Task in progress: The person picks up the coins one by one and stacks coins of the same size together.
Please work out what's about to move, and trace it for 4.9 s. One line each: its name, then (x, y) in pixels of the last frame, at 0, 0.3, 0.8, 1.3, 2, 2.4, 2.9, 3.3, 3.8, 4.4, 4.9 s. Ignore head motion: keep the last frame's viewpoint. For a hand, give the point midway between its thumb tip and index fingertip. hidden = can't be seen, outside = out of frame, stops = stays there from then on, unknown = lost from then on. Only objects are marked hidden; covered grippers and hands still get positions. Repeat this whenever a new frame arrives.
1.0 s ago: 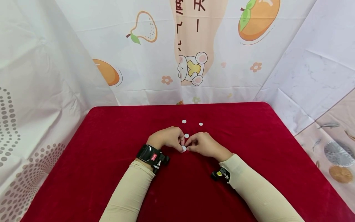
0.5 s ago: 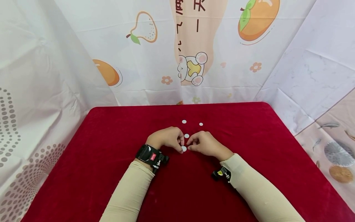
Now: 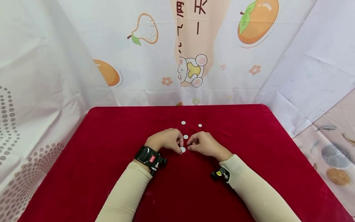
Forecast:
large silver coin: (183, 150) (183, 149) (183, 149) (183, 149) (179, 148) (176, 150) stops
right hand: (187, 148) (187, 148) (187, 148) (187, 148) (188, 148) (188, 147) (188, 147) (187, 144) (187, 141) (191, 135) (189, 138)

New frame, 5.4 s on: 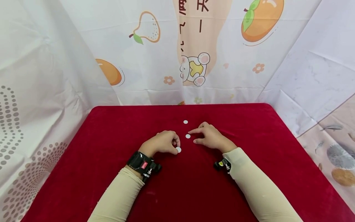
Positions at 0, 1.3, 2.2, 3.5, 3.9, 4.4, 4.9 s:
medium silver coin: (188, 136) (190, 138) (193, 140) (192, 141) (192, 143) (191, 150) (191, 151)
right hand: (190, 138) (190, 141) (191, 142) (191, 144) (191, 146) (190, 152) (190, 153)

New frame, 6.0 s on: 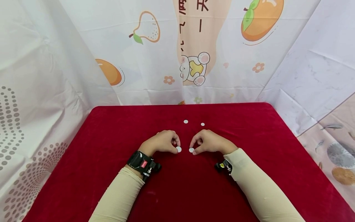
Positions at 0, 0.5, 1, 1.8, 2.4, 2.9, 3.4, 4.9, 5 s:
left hand: (176, 151) (176, 150) (177, 151) (177, 152) (177, 152) (177, 151) (177, 151) (179, 138) (179, 137)

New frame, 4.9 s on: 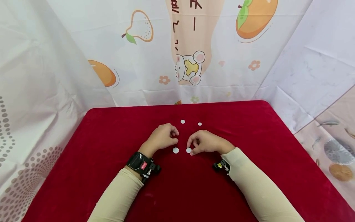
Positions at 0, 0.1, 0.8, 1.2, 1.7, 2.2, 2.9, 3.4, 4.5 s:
medium silver coin: (183, 121) (183, 121) (183, 121) (183, 121) (183, 121) (183, 122) (183, 122) (183, 122) (174, 116)
left hand: (176, 139) (176, 138) (179, 128) (179, 123) (181, 120) (182, 122) (182, 123) (182, 123) (173, 118)

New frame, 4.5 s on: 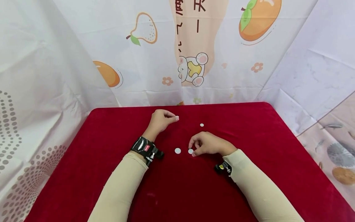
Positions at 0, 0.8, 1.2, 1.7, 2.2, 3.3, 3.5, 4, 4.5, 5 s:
medium silver coin: (177, 117) (173, 120) (180, 129) (185, 137) (188, 144) (191, 150) stops
left hand: (175, 118) (171, 121) (178, 131) (184, 139) (187, 146) (190, 153) stops

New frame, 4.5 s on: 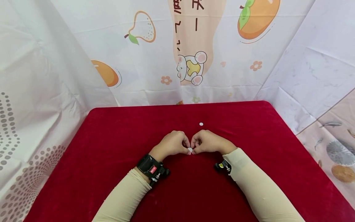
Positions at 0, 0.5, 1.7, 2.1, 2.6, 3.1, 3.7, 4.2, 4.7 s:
right hand: (192, 152) (192, 152) (192, 151) (193, 151) (194, 147) (196, 142) (200, 137) (202, 132) (205, 129)

